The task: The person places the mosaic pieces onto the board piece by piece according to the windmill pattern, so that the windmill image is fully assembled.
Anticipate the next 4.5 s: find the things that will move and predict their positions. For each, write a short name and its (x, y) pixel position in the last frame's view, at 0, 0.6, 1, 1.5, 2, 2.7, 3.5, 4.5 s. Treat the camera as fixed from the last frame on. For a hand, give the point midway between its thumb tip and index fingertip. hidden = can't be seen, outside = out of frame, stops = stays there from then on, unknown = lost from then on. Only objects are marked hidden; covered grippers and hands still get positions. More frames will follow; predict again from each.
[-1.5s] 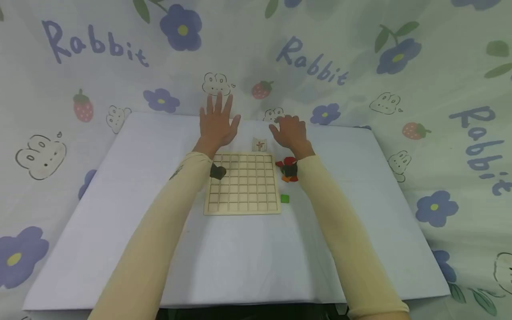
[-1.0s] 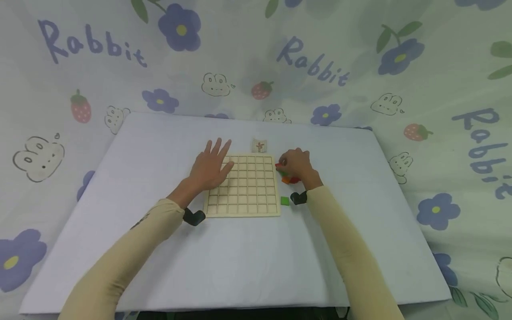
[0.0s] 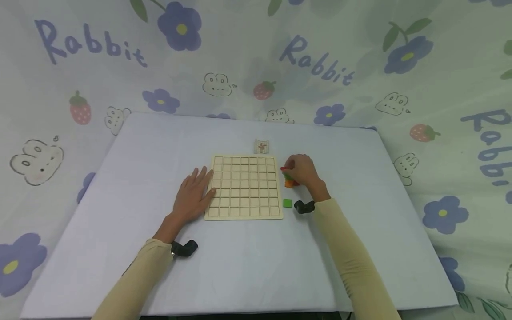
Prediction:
red quarter-circle tile: (284, 169) (260, 166) (245, 167) stops
right hand: (280, 170) (253, 164) (240, 164) (239, 167) (241, 167) (271, 162) (287, 164) (289, 174)

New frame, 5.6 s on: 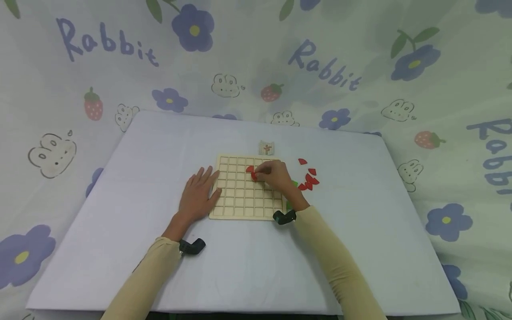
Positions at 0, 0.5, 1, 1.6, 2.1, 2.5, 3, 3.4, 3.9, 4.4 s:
red quarter-circle tile: (302, 161) (302, 161) (302, 161) (302, 161) (302, 161) (302, 161) (302, 161) (299, 161) (298, 160) (269, 170)
right hand: (251, 174) (247, 175) (242, 180) (246, 174) (259, 170) (287, 166) (303, 163) (299, 162) (293, 161) (265, 169)

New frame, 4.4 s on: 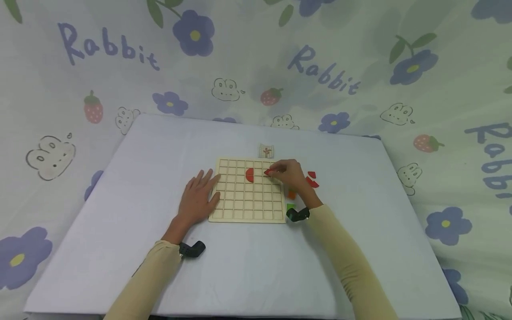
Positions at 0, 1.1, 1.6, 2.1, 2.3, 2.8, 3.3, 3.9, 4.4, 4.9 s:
red quarter-circle tile: (269, 172) (258, 179) stops
red quarter-circle tile: hidden hidden hidden hidden hidden (306, 180) (298, 179) (294, 174) (274, 181) (267, 180)
right hand: (265, 172) (265, 175) (291, 174) (303, 185) (306, 185) (309, 183) (298, 180) (290, 176) (270, 178) (261, 176)

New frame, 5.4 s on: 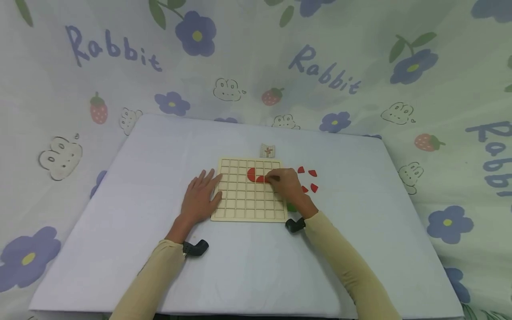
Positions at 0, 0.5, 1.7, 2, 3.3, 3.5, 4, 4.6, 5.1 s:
red quarter-circle tile: (314, 188) (314, 188) (314, 186) (312, 186) (273, 181) (269, 182) (260, 187) stops
right hand: (262, 178) (275, 178) (311, 189) (309, 188) (271, 181) (265, 182) (256, 187) (249, 187) (253, 189)

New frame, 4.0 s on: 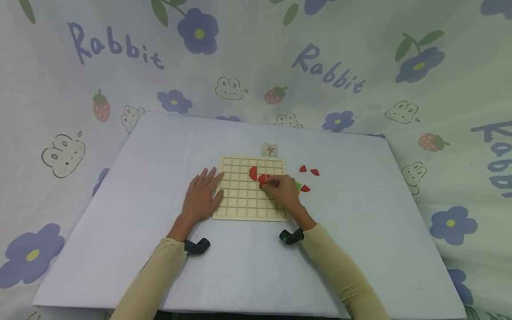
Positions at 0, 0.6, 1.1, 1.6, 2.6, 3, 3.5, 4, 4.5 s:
red quarter-circle tile: (306, 188) (306, 188) (306, 188) (306, 188) (306, 188) (306, 188) (301, 186) (275, 191) (262, 195)
right hand: (259, 186) (251, 187) (256, 188) (260, 189) (293, 183) (301, 189) (295, 189) (272, 192) (260, 195)

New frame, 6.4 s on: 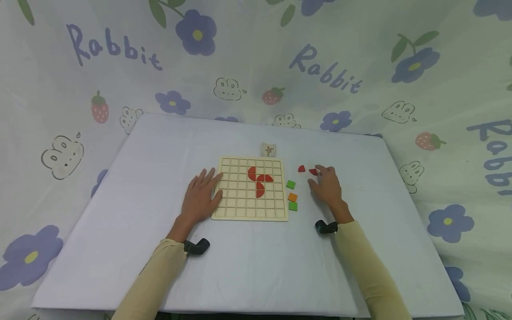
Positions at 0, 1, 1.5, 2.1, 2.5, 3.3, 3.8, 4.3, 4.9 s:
red quarter-circle tile: (314, 172) (305, 173) (303, 172) (283, 175) (257, 181) (251, 186) stops
right hand: (310, 174) (303, 173) (299, 173) (276, 174) (253, 180) (246, 185) (246, 185) (276, 171) (292, 169)

